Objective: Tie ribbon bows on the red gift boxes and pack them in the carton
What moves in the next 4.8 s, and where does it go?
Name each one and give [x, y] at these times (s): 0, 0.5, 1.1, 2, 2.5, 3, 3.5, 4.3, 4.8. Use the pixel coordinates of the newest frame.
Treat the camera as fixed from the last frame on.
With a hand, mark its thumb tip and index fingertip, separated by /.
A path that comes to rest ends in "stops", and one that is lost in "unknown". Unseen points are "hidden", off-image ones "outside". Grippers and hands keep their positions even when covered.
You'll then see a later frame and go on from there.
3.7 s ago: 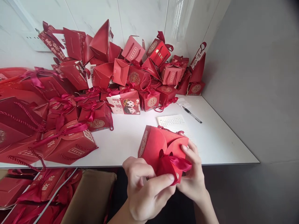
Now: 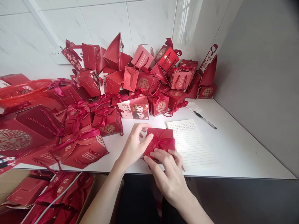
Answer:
red gift box with satin bow and cord handle: [160, 144] [163, 146] [162, 147] [158, 151] [162, 151] [161, 152] [164, 155] [163, 156] [165, 158]
left hand: [150, 134]/[151, 130] [157, 143]/[159, 143] [158, 143]/[160, 145] [151, 134]/[148, 141] [150, 136]/[148, 144] [150, 138]/[151, 136] [161, 146]/[163, 148] [163, 148]/[164, 148] [165, 174]/[154, 135]
right hand: [154, 163]/[145, 158] [160, 169]/[153, 172] [156, 174]/[151, 178] [166, 133]/[173, 145] [172, 135]/[176, 145] [162, 167]/[154, 158] [161, 177]/[156, 176] [182, 176]/[180, 171] unknown

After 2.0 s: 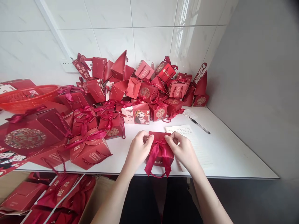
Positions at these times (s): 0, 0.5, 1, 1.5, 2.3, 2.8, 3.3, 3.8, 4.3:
red gift box with satin bow and cord handle: [160, 150] [163, 150] [162, 150] [165, 153] [164, 154] [166, 156] [166, 160] [168, 158] [170, 158]
left hand: [153, 136]/[150, 142] [151, 138]/[150, 145] [152, 140]/[153, 138] [162, 147]/[163, 148] [163, 148]/[164, 148] [166, 171]/[155, 137] [165, 172]/[153, 140] [167, 172]/[154, 139] [156, 161]/[157, 139]
right hand: [166, 135]/[172, 146] [171, 136]/[175, 146] [163, 164]/[156, 156] [162, 173]/[158, 171] [181, 174]/[179, 171] unknown

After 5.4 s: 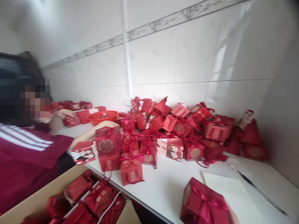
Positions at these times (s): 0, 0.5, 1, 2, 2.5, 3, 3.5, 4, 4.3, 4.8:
red gift box with satin bow and cord handle: hidden hidden [226, 209] outside outside outside [226, 211] outside outside outside

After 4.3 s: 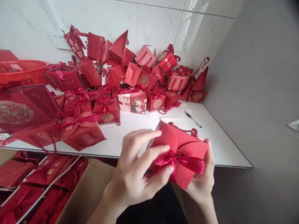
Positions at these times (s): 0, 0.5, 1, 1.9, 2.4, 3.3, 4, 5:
red gift box with satin bow and cord handle: [178, 154] [175, 153] [173, 153] [181, 157] [181, 159] [176, 109] hidden [149, 129]
left hand: [167, 165]/[167, 149] [160, 159]/[163, 163] [161, 158]/[164, 160] [173, 177]/[183, 180] [176, 183]/[183, 182] [153, 115]/[152, 109] [134, 137]/[139, 129] unknown
right hand: [170, 165]/[209, 142] [167, 166]/[203, 142] [167, 166]/[203, 142] [174, 170]/[214, 144] [172, 172]/[215, 145] [172, 116]/[189, 96] unknown

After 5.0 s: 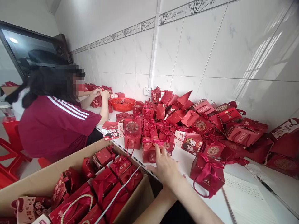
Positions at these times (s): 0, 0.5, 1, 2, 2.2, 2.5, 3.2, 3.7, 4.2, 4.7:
red gift box with satin bow and cord handle: [208, 173] [208, 173] [208, 173] [208, 173] [208, 173] [208, 173] [215, 161] [217, 163] [218, 162] [221, 165]
red gift box with bow and rectangular label: [151, 151] [153, 149] [173, 117] [167, 120] stops
larger red gift box with round gold emblem: [133, 126] [133, 126] [133, 126] [146, 111] [152, 113] [153, 115] stops
right hand: [149, 164]/[156, 146] [150, 154]/[162, 143] [167, 121]/[188, 113] unknown

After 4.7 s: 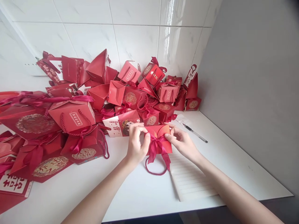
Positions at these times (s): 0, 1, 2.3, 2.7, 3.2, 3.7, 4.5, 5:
left hand: [147, 133]/[148, 134] [150, 137]/[149, 139] [148, 132]/[149, 135] [148, 132]/[149, 135] [149, 131]/[149, 131] [152, 135]/[152, 137] [154, 136]/[152, 138] [151, 132]/[151, 136]

